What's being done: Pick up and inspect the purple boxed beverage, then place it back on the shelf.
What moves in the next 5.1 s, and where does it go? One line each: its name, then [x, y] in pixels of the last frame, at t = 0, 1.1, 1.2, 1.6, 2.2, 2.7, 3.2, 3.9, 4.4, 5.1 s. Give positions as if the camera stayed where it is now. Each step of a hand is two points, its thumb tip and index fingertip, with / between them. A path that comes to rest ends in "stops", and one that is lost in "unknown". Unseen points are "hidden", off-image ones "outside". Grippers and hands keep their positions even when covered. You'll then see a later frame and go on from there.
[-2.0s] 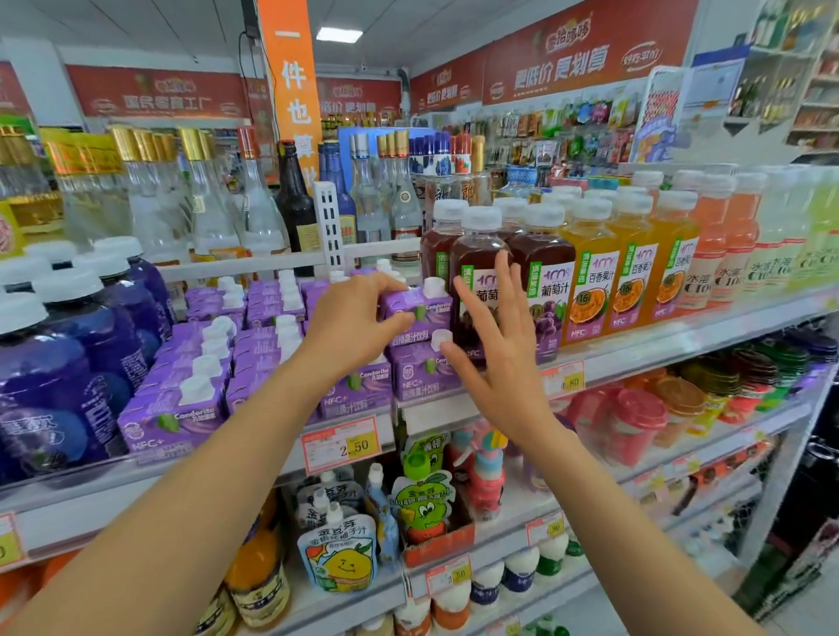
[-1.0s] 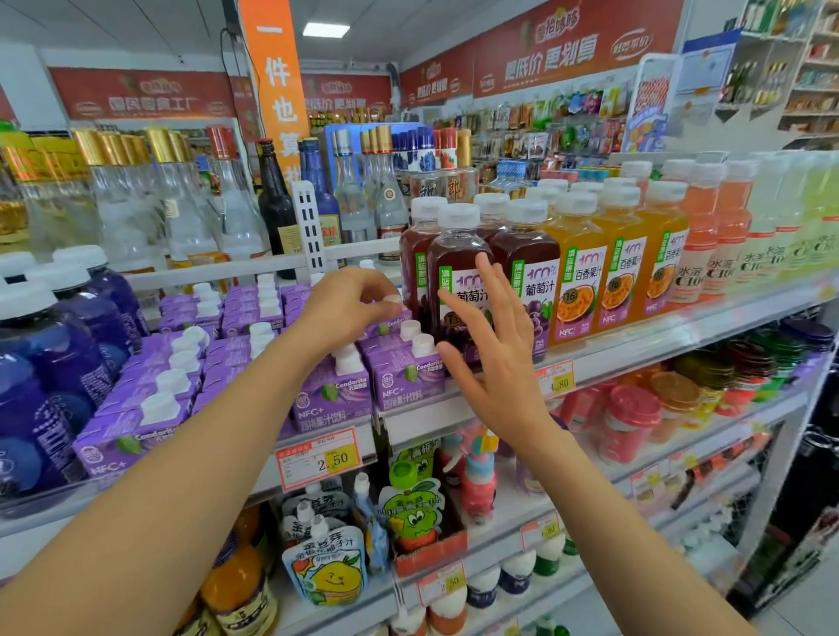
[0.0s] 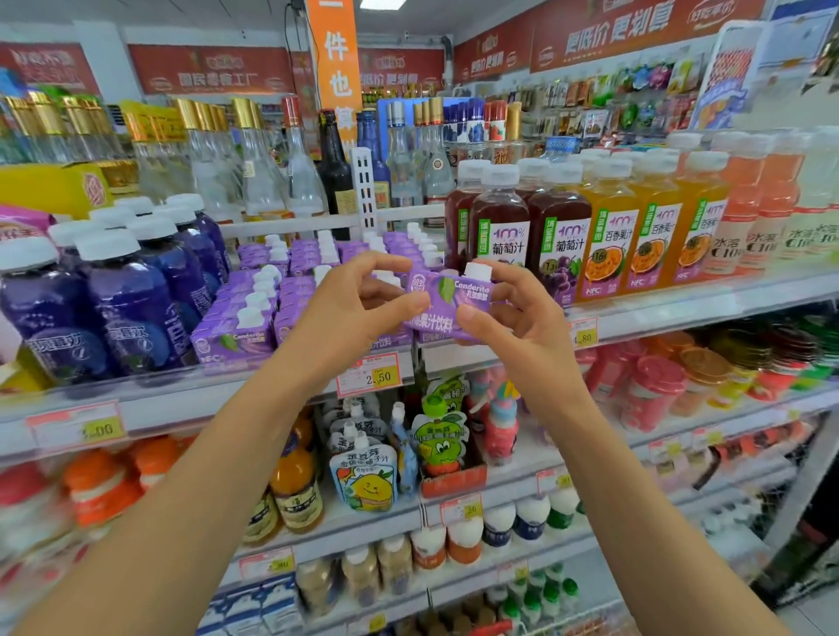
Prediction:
purple juice carton with white cap: [448, 302] [456, 328] [453, 328] [441, 340] [447, 345] [421, 253] [426, 264] [425, 278] stops
purple juice carton with white cap: hidden hidden hidden hidden hidden hidden hidden [415, 266] [416, 255] [425, 297]
left hand: [426, 293]/[418, 269] [456, 356]/[443, 345] [442, 372]/[427, 345] [431, 352]/[424, 311] [441, 340]/[433, 287] [419, 247]/[410, 228] [426, 262]/[417, 246] [426, 246]/[431, 241] [426, 229]/[427, 228] [436, 253]/[451, 241]
right hand: [457, 304]/[469, 263] [490, 318]/[471, 288] [488, 327]/[474, 292] [475, 347]/[468, 311] [459, 347]/[462, 286] [499, 261]/[503, 227] [479, 272]/[483, 229] [479, 270]/[497, 221] [482, 277]/[499, 226] [449, 290]/[444, 247]

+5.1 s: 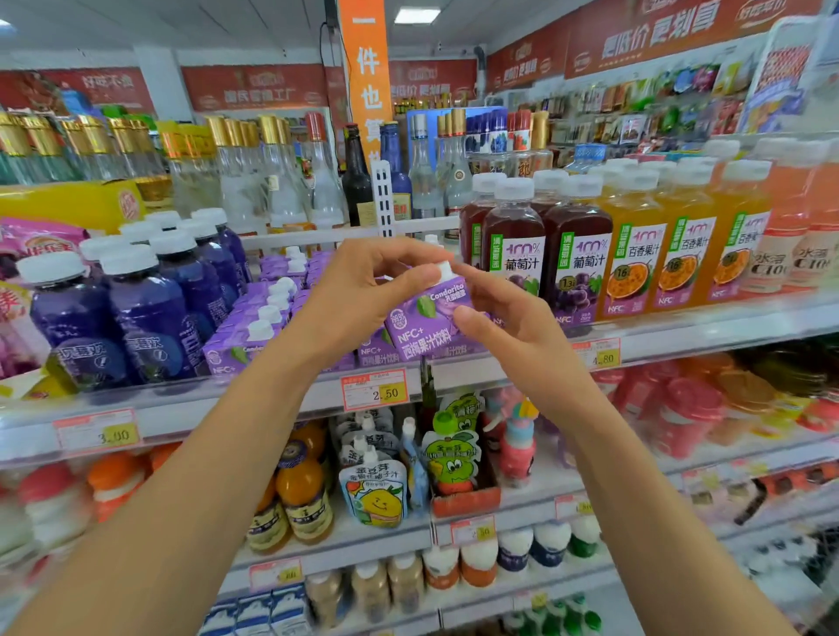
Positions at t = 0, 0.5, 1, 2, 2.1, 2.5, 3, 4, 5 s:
purple juice carton with white cap: [429, 316] [442, 383] [443, 406] [435, 446] [438, 443] [449, 423] [458, 396] [430, 264] [428, 284]
left hand: [439, 272]/[455, 260] [418, 367]/[418, 337] [431, 409]/[421, 351] [420, 447]/[417, 399] [423, 441]/[423, 394] [452, 458]/[451, 390] [466, 400]/[458, 349] [426, 258]/[422, 245] [436, 251]/[440, 248]
right hand: [454, 309]/[451, 264] [468, 369]/[451, 355] [451, 440]/[443, 398] [464, 430]/[454, 392] [468, 428]/[454, 399] [483, 400]/[482, 404] [474, 357]/[488, 370] [488, 278]/[518, 229] [492, 278]/[520, 230]

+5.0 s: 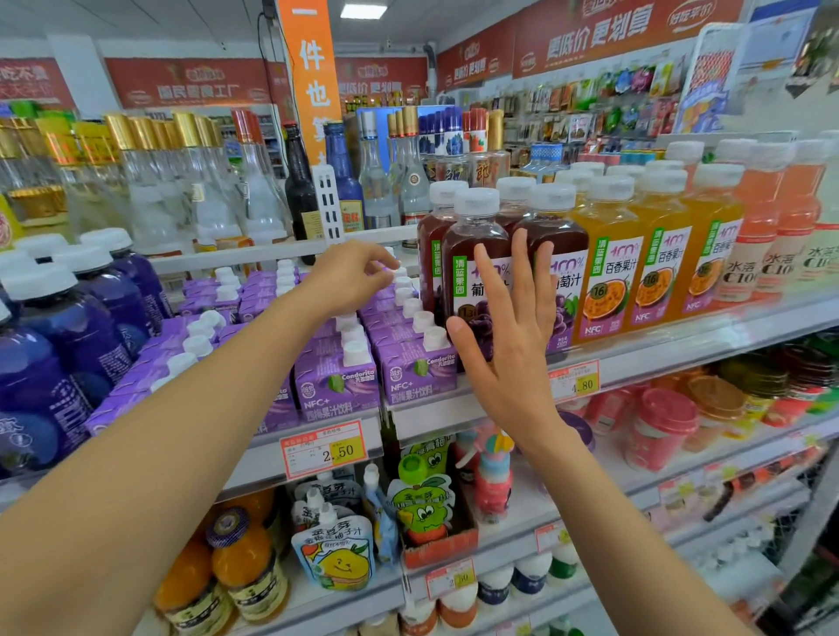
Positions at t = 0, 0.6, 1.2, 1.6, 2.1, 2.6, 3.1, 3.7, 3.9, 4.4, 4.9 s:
purple juice carton with white cap: [380, 295] [390, 270] [393, 328] [424, 401] [427, 479] [408, 496] [391, 477] [394, 449] [403, 407] [378, 261] [379, 289]
left hand: [391, 270]/[397, 266] [394, 243]/[396, 236] [385, 276]/[401, 264] [387, 391]/[381, 380] [436, 522]/[415, 440] [348, 471]/[393, 515] [398, 512]/[368, 424] [397, 448]/[379, 406] [411, 407]/[401, 361] [378, 261]/[363, 241] [394, 289]/[383, 267]
right hand: [458, 306]/[486, 249] [459, 305]/[485, 249] [403, 310]/[412, 255] [439, 390]/[453, 361] [463, 440]/[454, 444] [458, 451]/[437, 448] [446, 455]/[424, 426] [432, 452]/[427, 397] [435, 402]/[434, 351] [451, 300]/[468, 246] [456, 299]/[471, 245]

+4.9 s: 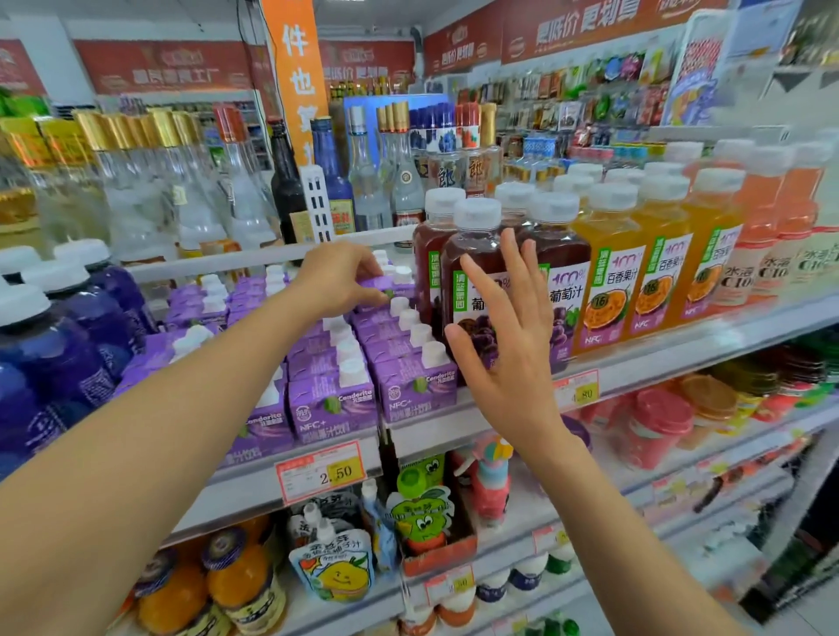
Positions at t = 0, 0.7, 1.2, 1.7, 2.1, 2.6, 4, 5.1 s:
purple juice carton with white cap: hidden [372, 292] [362, 249] [365, 358] [396, 470] [379, 549] [380, 517] [460, 505]
left hand: [389, 297]/[377, 275] [390, 281]/[398, 275] [354, 212]/[361, 207] [364, 308]/[380, 284] [361, 459]/[354, 420] [355, 533]/[392, 522] [370, 518]/[350, 455] [471, 513]/[446, 445]
right hand: [456, 314]/[470, 258] [458, 314]/[472, 259] [461, 307]/[473, 256] [388, 344]/[391, 292] [422, 457]/[419, 406] [417, 550]/[408, 502] [417, 527]/[403, 444] [460, 423]/[492, 443]

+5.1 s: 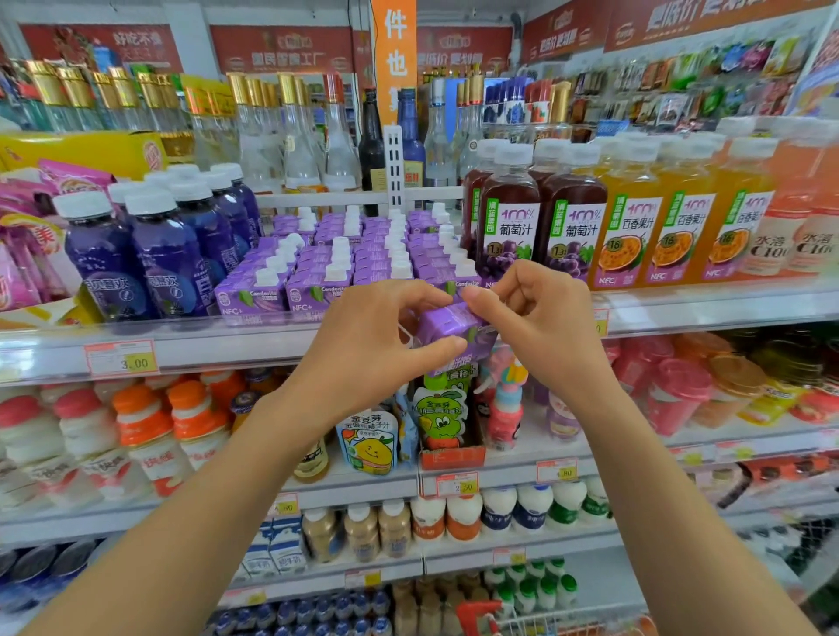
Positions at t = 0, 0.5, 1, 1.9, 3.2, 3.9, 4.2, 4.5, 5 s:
purple juice carton with white cap: [456, 333] [411, 196] [430, 208] [423, 232] stops
purple juice carton with white cap: hidden hidden hidden [426, 226] [440, 275] [452, 374] [456, 389] [457, 415] [452, 418]
left hand: [462, 337]/[455, 299] [397, 190]/[399, 179] [423, 203]/[422, 194] [437, 213]/[451, 213] [441, 222]/[458, 213] [463, 420]/[449, 347] [447, 397]/[456, 383] [428, 395]/[446, 405] [450, 421]/[448, 381]
right hand: [467, 285]/[490, 310] [497, 223]/[502, 195] [471, 219]/[491, 176] [489, 216]/[495, 180] [461, 266]/[461, 237] [472, 356]/[480, 355] [491, 357]/[478, 370] [488, 392]/[473, 402] [483, 405]/[460, 397]

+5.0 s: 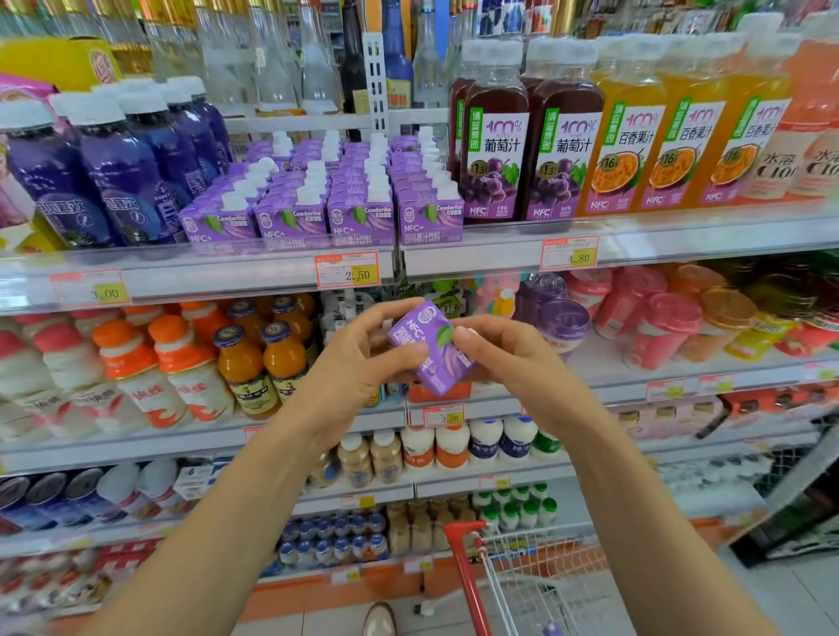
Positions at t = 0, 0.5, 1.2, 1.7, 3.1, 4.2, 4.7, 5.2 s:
purple juice carton with white cap: [431, 346] [426, 341] [419, 256] [409, 119] [411, 155] hidden hidden hidden
purple juice carton with white cap: hidden hidden hidden hidden [408, 143] [401, 81] [391, 148] [396, 212]
left hand: [426, 346]/[426, 308] [411, 333]/[419, 313] [402, 249]/[399, 213] [404, 105]/[396, 90] [420, 126]/[432, 122] [394, 30]/[410, 27] [367, 142]/[379, 116] [365, 192]/[387, 196]
right hand: [459, 329]/[439, 324] [457, 337]/[441, 306] [430, 250]/[436, 228] [477, 109]/[482, 85] [471, 120]/[485, 80] [432, 111]/[447, 64] [396, 155]/[426, 125] [422, 189]/[421, 186]

